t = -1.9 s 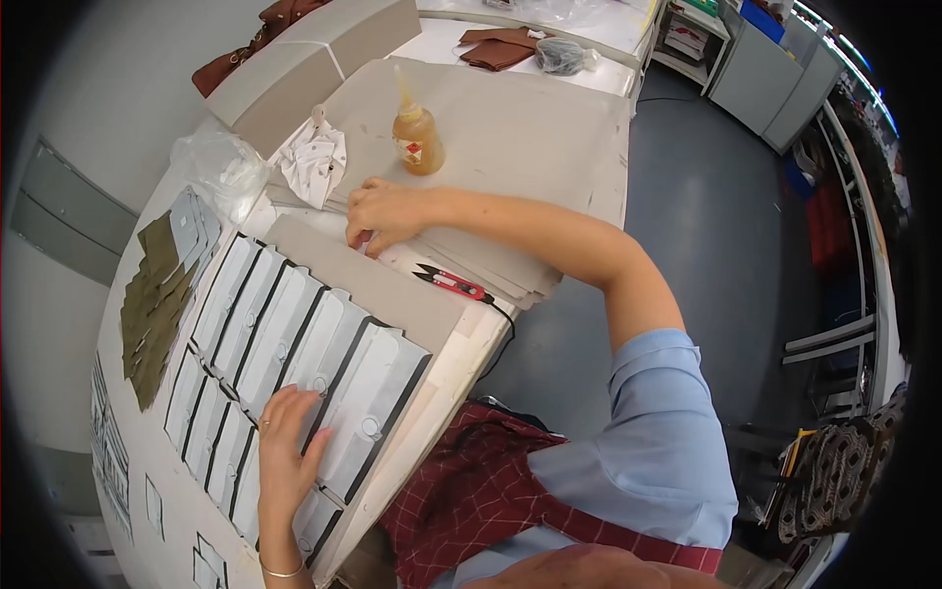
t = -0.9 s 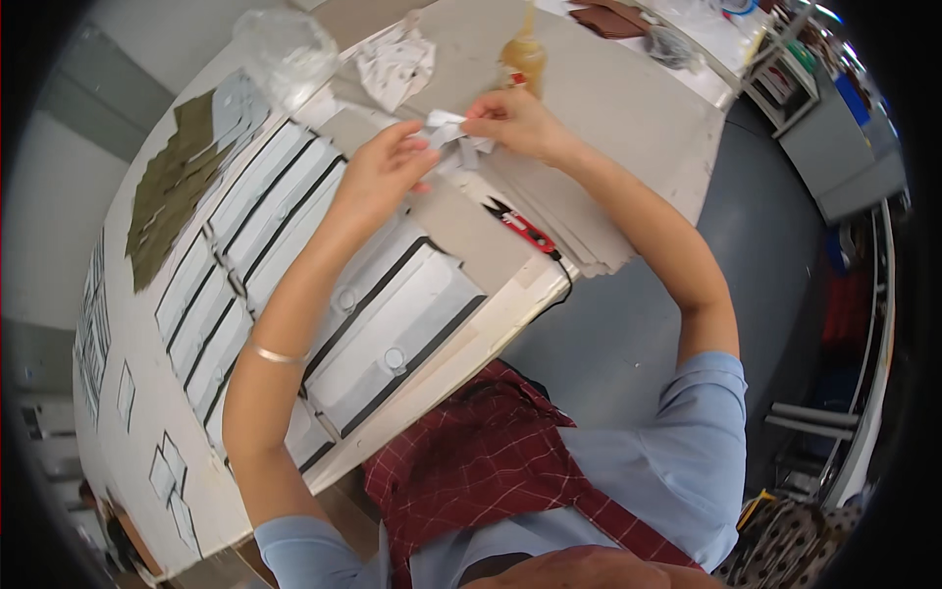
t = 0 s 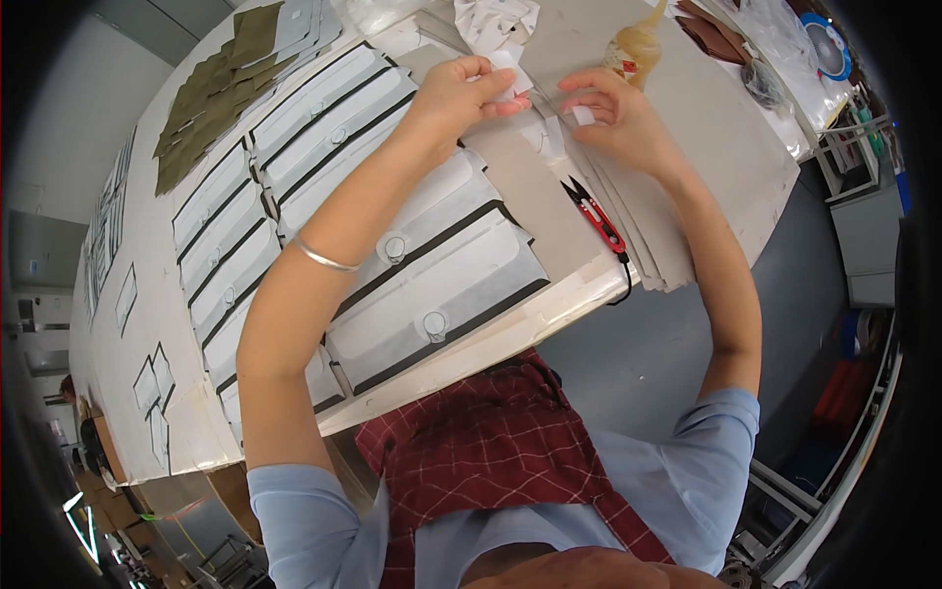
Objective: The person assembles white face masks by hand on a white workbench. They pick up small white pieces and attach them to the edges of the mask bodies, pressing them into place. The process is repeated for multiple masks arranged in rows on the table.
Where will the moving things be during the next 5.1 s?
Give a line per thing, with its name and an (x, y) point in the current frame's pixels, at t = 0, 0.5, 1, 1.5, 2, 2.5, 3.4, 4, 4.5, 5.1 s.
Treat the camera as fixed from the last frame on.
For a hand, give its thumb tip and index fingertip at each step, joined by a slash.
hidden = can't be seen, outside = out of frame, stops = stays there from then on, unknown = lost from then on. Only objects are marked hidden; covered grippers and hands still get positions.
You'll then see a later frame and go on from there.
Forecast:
bunch of small white strips: (509, 77) (279, 292) (391, 456) (420, 433) (431, 425) (435, 425) (317, 373) (390, 436) (406, 429) (253, 421)
small white strip: (583, 115) (490, 214) (374, 348) (373, 342) (372, 344) (372, 345) (343, 351) stops
small white strip: hidden hidden hidden hidden hidden hidden (309, 356) (343, 364) (338, 358) (326, 357)
small white strip: hidden (311, 304) (358, 280) stops
left hand: (512, 71)/(512, 83) (280, 299)/(292, 295) (377, 459)/(381, 448) (398, 431)/(401, 422) (405, 423)/(407, 414) (409, 422)/(409, 416) (316, 377)/(318, 376) (370, 438)/(374, 427) (383, 429)/(386, 424) (248, 415)/(256, 411)
right hand: (577, 123)/(566, 85) (551, 120)/(547, 106) (376, 357)/(391, 344) (364, 341)/(388, 331) (369, 337)/(382, 324) (403, 322)/(366, 324) (318, 351)/(323, 342) (345, 346)/(355, 330) (345, 342)/(352, 328) (424, 462)/(423, 458)

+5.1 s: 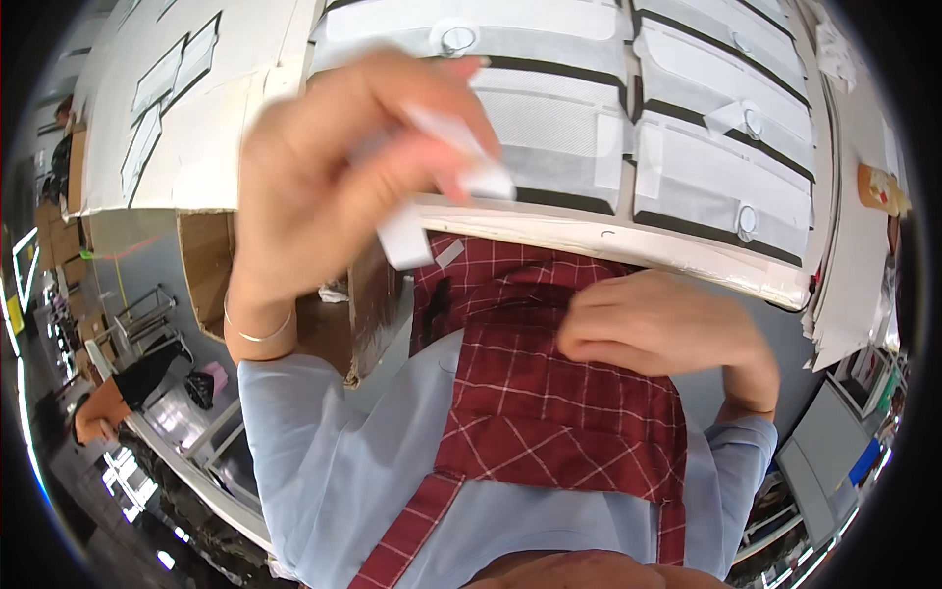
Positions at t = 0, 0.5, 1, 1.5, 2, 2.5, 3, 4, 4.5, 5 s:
bunch of small white strips: (449, 162) (508, 172) (593, 181) (624, 227) (652, 209) (649, 199) (655, 217) (581, 206) (601, 185) (617, 182)
small white strip: (449, 253) (551, 168) (614, 118) (652, 89) (645, 70) (641, 61) (654, 60) (645, 71) stops
small white strip: (724, 118) (724, 118) (724, 118) (724, 118) (724, 118) (724, 118) (724, 118) (729, 118) (606, 64) (604, 43)
left hand: (459, 142)/(470, 146) (513, 165)/(514, 158) (592, 186)/(592, 186) (608, 225)/(603, 216) (633, 205)/(620, 191) (642, 195)/(624, 180) (639, 207)/(630, 197) (559, 204)/(557, 193) (586, 182)/(574, 173) (598, 184)/(591, 166)
right hand: (582, 351)/(579, 343) (451, 270)/(449, 264) (526, 337)/(532, 331) (655, 82)/(662, 82) (639, 62)/(652, 69) (654, 62)/(654, 49) (712, 62)/(702, 37) (708, 112)/(723, 105) (588, 40)/(612, 49) (585, 25)/(608, 40)

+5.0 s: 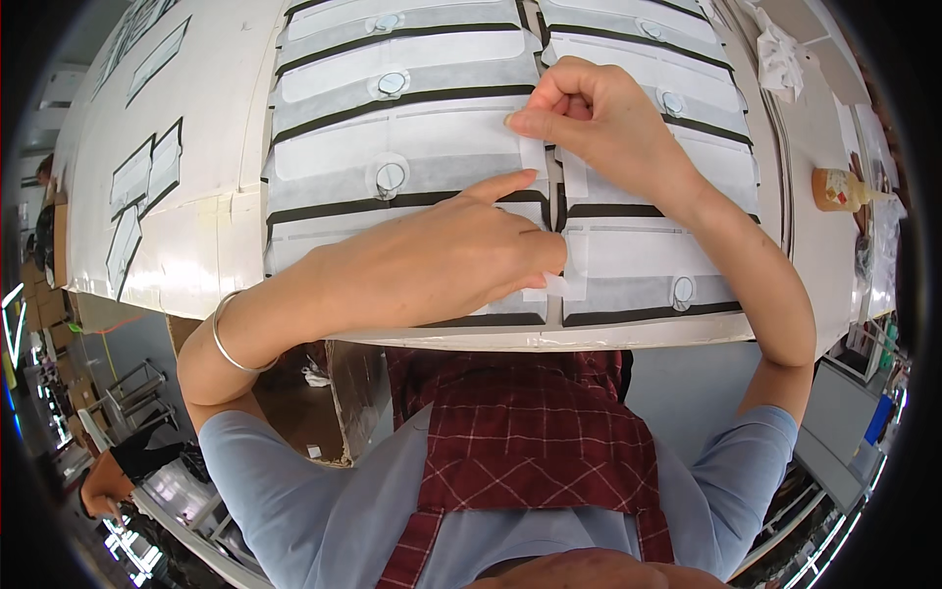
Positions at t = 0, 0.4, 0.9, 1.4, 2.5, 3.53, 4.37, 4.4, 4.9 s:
bunch of small white strips: (552, 284) (550, 282) (510, 268) (511, 112) hidden hidden (457, 134) (456, 138) (474, 151)
small white strip: hidden hidden hidden (522, 102) (558, 77) stops
small white strip: hidden hidden hidden hidden hidden hidden (487, 104) (489, 103) (514, 76)
left hand: (535, 289)/(528, 273) (535, 288)/(523, 273) (542, 250)/(539, 233) (507, 114)/(496, 123) (465, 105)/(527, 77) (476, 96)/(526, 71) (473, 122)/(496, 70) (480, 124)/(502, 63) (502, 105)/(508, 5)
right hand: (517, 125)/(542, 133) (519, 125)/(547, 126) (576, 147)/(566, 132) (572, 117)/(553, 91) (556, 67)/(572, 75) (608, 89)/(564, 73) (638, 113)/(567, 90) (636, 114)/(566, 90) (533, 56)/(541, 71)

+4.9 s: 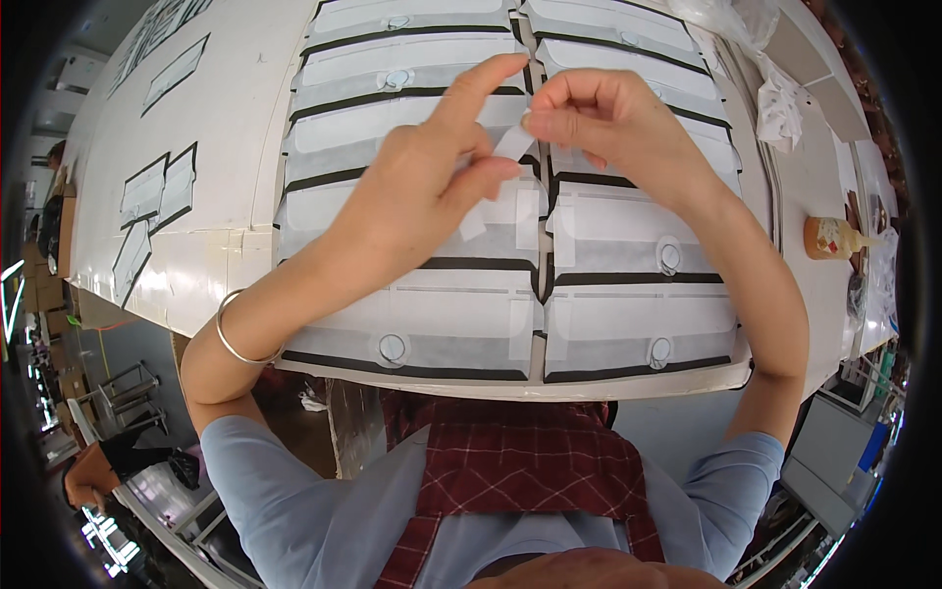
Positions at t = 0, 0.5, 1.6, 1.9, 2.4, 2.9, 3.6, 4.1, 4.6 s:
small white strip: hidden hidden (488, 142) (550, 118) (551, 68) stops
small white strip: hidden hidden hidden hidden hidden hidden (465, 65) (506, 64) (517, 73)
left hand: (501, 174)/(512, 73) (437, 181)/(500, 142) (491, 97)/(518, 60) (473, 100)/(496, 75) (471, 102)/(523, 71) (471, 105)/(544, 84) (476, 45)/(481, 20) (458, 26)/(459, 10) (486, 106)/(497, 72)
right hand: (532, 126)/(540, 138) (520, 115)/(543, 113) (522, 176)/(509, 137) (568, 104)/(577, 108) (549, 60)/(568, 65) (548, 59)/(562, 61) (541, 75)/(522, 43) (521, 53)/(531, 58) (515, 57)/(526, 59)

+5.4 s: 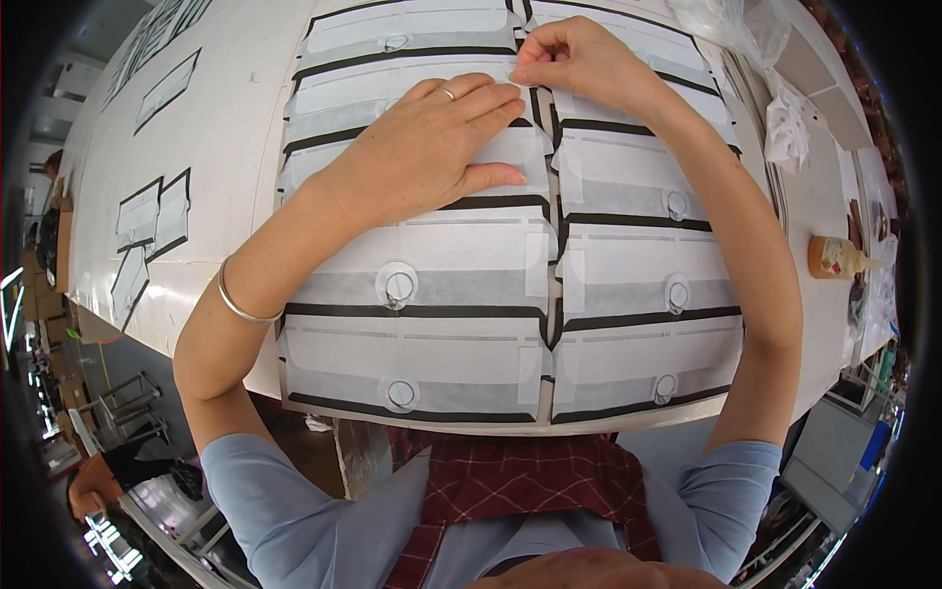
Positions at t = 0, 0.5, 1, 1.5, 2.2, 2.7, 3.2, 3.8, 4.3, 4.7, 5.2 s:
small white strip: (523, 100) (557, 114) stops
small white strip: hidden hidden hidden hidden (785, 186) (780, 190) (699, 430) (668, 381) (646, 191) (568, 55) (566, 55)
small white strip: hidden hidden hidden hidden (780, 192) (771, 194) (733, 290) (657, 403) (579, 252) hidden hidden
left hand: (508, 178)/(518, 107) (498, 157)/(501, 96) (496, 133)/(491, 90) (494, 145)/(488, 80) (529, 117)/(534, 59) (774, 215)/(753, 208) (704, 440)/(687, 437) (662, 400)/(649, 399) (574, 265)/(550, 271) (494, 81)/(511, 58) (540, 84)/(558, 58)
right hand: (519, 76)/(527, 73) (707, 51)/(704, 43) (753, 189)/(755, 164) (715, 203)/(711, 162) (782, 191)/(779, 175) (781, 198)/(768, 168) (716, 438)/(725, 430) (680, 388)/(684, 380) (673, 172)/(676, 177) (563, 39)/(581, 46) (553, 34)/(570, 45)

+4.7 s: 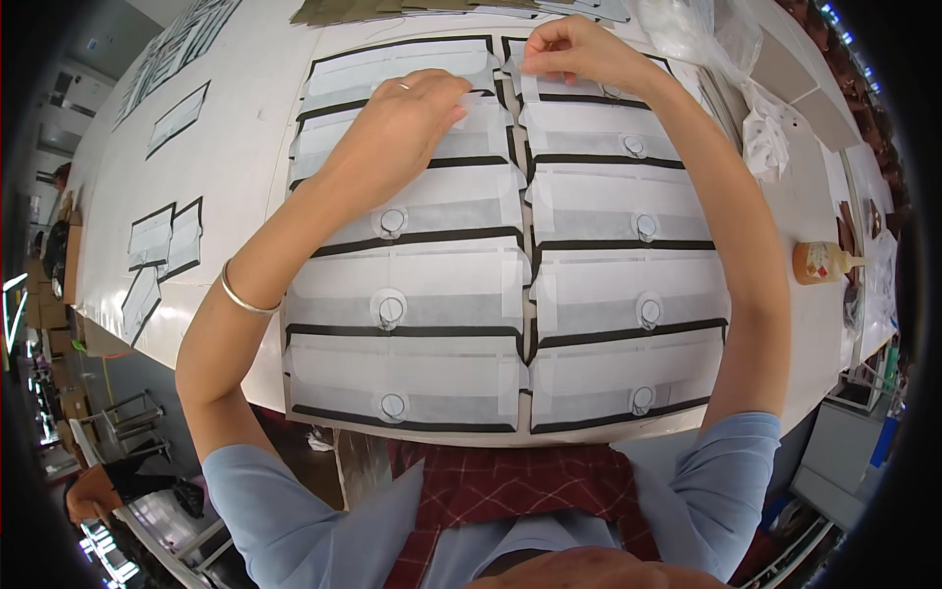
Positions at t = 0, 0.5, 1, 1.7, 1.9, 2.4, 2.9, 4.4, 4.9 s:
left hand: (457, 113)/(471, 90) (499, 111)/(515, 86) (505, 122)/(508, 110) (492, 85)/(467, 79) (489, 72)/(468, 77) (445, 67)/(449, 55) (485, 123)/(489, 84) (607, 285)/(632, 269) (592, 389)/(608, 384)
right hand: (521, 67)/(540, 71) (515, 62)/(531, 71) (521, 68)/(530, 69) (562, 70)/(527, 62) (518, 60)/(511, 52) (488, 72)/(509, 80) (493, 67)/(502, 70) (690, 382)/(701, 369) (646, 384)/(673, 358)

